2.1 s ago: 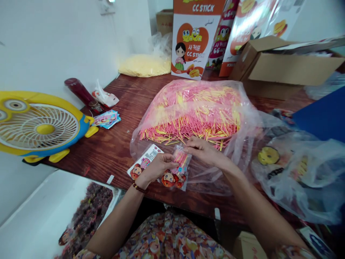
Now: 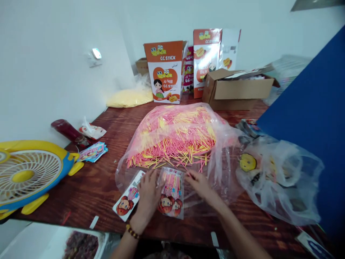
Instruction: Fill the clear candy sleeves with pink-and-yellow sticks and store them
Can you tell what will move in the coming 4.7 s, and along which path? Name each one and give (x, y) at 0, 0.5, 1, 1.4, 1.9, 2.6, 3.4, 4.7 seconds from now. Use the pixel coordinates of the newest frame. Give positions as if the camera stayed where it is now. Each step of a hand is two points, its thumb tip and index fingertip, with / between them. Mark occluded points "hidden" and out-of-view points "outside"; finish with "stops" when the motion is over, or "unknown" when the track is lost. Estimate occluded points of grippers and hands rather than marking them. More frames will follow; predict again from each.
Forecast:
clear printed candy sleeve: (129, 196) (129, 196) (129, 196) (129, 196) (129, 196) (129, 196) (136, 190) (149, 195)
large translucent bag of sticks: (178, 147) (178, 146) (175, 142) stops
right hand: (185, 176)/(187, 181) (193, 116)/(192, 115) (186, 126)/(189, 130) (186, 123)/(186, 121) (186, 122)/(185, 122) (187, 124)/(188, 125) (190, 158)/(188, 158) (190, 159)/(189, 161)

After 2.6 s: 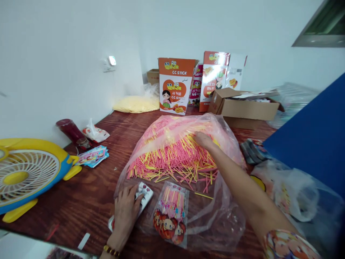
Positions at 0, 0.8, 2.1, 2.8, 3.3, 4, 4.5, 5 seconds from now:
clear printed candy sleeve: (139, 201) (141, 210) (163, 221) (172, 224) (177, 221) (174, 215) (174, 217) (179, 213)
bunch of pink sticks: hidden (198, 174) (198, 181) (200, 182) (187, 184) (183, 187) (185, 183) (198, 178)
left hand: (140, 193)/(138, 186) (137, 189)/(138, 189) (157, 197)/(154, 196) (170, 198)/(166, 200) (179, 198)/(174, 203) (179, 200)/(174, 207) (178, 199)/(172, 209) (178, 197)/(175, 207)
right hand: (194, 138)/(194, 138) (195, 174)/(193, 174) (195, 176)/(194, 177) (196, 179)/(194, 178) (185, 186)/(184, 187) (181, 189)/(184, 193) (183, 188)/(183, 189) (198, 171)/(196, 171)

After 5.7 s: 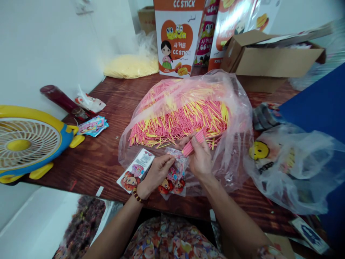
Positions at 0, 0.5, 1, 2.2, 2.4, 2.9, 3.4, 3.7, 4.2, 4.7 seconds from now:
clear printed candy sleeve: (172, 173) (171, 169) (167, 163) (158, 160) (161, 168) (171, 171) stops
bunch of pink sticks: (193, 144) (184, 150) (175, 151) (162, 148) (164, 155) (173, 163) stops
left hand: (175, 159)/(173, 168) (176, 154)/(177, 159) (171, 150)/(175, 154) (159, 145)/(163, 150) (161, 151)/(162, 159) (154, 157)/(157, 153) (142, 159)/(138, 155) (142, 158)/(140, 153) (140, 156)/(140, 157) (142, 156)/(141, 157)
right hand: (192, 137)/(190, 137) (181, 144)/(177, 143) (176, 137)/(169, 140) (168, 147)/(172, 153) (171, 152)/(174, 155) (183, 151)/(186, 154) (208, 109)/(207, 111) (208, 111)/(211, 108) (209, 111)/(208, 113) (197, 128)/(200, 132)

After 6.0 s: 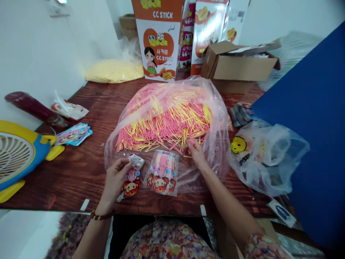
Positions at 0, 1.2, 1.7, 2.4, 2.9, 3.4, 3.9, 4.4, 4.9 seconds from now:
clear printed candy sleeve: (133, 176) (131, 177) (142, 180) (141, 184) (144, 180) (140, 172) (140, 168) (140, 167) (154, 174)
bunch of pink and yellow sticks: (190, 147) (196, 146) (185, 147) (160, 141) (155, 145) (149, 147) (143, 156) (142, 155) (155, 163)
left hand: (134, 163)/(130, 162) (134, 163)/(130, 162) (145, 163)/(142, 165) (146, 166)/(147, 173) (147, 164)/(149, 170) (145, 158)/(146, 159) (142, 154)/(145, 152) (136, 154)/(141, 150) (149, 158)/(153, 159)
right hand: (188, 142)/(187, 143) (193, 143)/(192, 144) (179, 144)/(178, 145) (155, 142)/(154, 145) (154, 138)/(152, 140) (148, 144)/(141, 139) (147, 150)/(137, 143) (149, 150)/(150, 153) (161, 154)/(165, 156)

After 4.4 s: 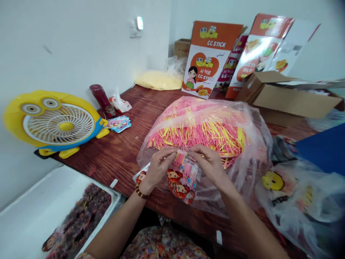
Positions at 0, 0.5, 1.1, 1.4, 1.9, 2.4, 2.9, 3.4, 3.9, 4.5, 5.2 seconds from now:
clear printed candy sleeve: (177, 167) (179, 179) (184, 183) stops
clear printed candy sleeve: (142, 175) (142, 175) (142, 175) (142, 175) (158, 169) (158, 170) (165, 174) (166, 176) (166, 176) (172, 181) (167, 185)
bunch of pink and yellow sticks: (180, 158) (182, 169) (187, 172) (187, 172) (187, 172) (187, 172) (187, 172) (187, 172) (187, 172) (187, 172) hidden
bunch of pink and yellow sticks: hidden hidden hidden hidden hidden hidden (225, 147) (217, 163) (218, 166) (215, 163) (180, 161)
left hand: (175, 155)/(180, 153) (179, 163)/(181, 165) (159, 160)/(159, 156) (155, 163)/(153, 158) (157, 162)/(155, 163) (158, 158)/(155, 161) (166, 163)/(162, 162) (167, 164)/(162, 162) (167, 164)/(162, 162) (178, 166)/(173, 166) (178, 171)/(175, 176)
right hand: (189, 155)/(187, 158) (191, 163)/(193, 165) (231, 138)/(227, 139) (234, 132)/(234, 131) (233, 131)/(233, 130) (234, 132)/(232, 130) (223, 143)/(225, 146) (214, 163)/(214, 164) (217, 164)/(216, 162) (215, 158)/(212, 157) (180, 163)/(180, 166)

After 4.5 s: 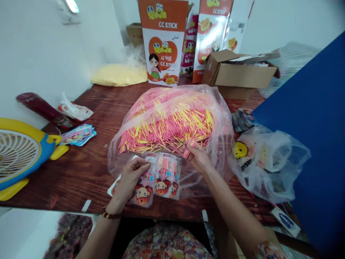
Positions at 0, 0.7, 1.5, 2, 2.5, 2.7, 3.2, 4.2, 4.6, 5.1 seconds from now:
clear printed candy sleeve: (145, 183) (142, 189) (148, 184) (145, 179) (147, 170) (148, 169) (158, 177) (166, 176) stops
clear printed candy sleeve: (114, 188) (114, 188) (114, 188) (114, 188) (114, 188) (114, 188) (114, 188) (114, 188) (132, 170) (128, 176)
bunch of pink and yellow sticks: (189, 149) (155, 158) (166, 150) (154, 156) (152, 160) (150, 158) (160, 165) (167, 166) stops
left hand: (150, 165)/(147, 166) (153, 170)/(151, 175) (152, 169)/(155, 173) (150, 164)/(153, 165) (146, 160)/(150, 159) (145, 159)/(151, 156) (153, 161)/(158, 161) (134, 165)/(132, 160) (135, 164)/(132, 163) (129, 162)/(130, 161)
right hand: (186, 145)/(184, 145) (154, 160)/(154, 163) (164, 142)/(162, 144) (152, 152)/(148, 144) (157, 157)/(157, 157) (157, 156)/(158, 158) (164, 155)/(167, 157) (197, 118)/(199, 116) (197, 115)/(197, 115) (198, 116)/(198, 118)

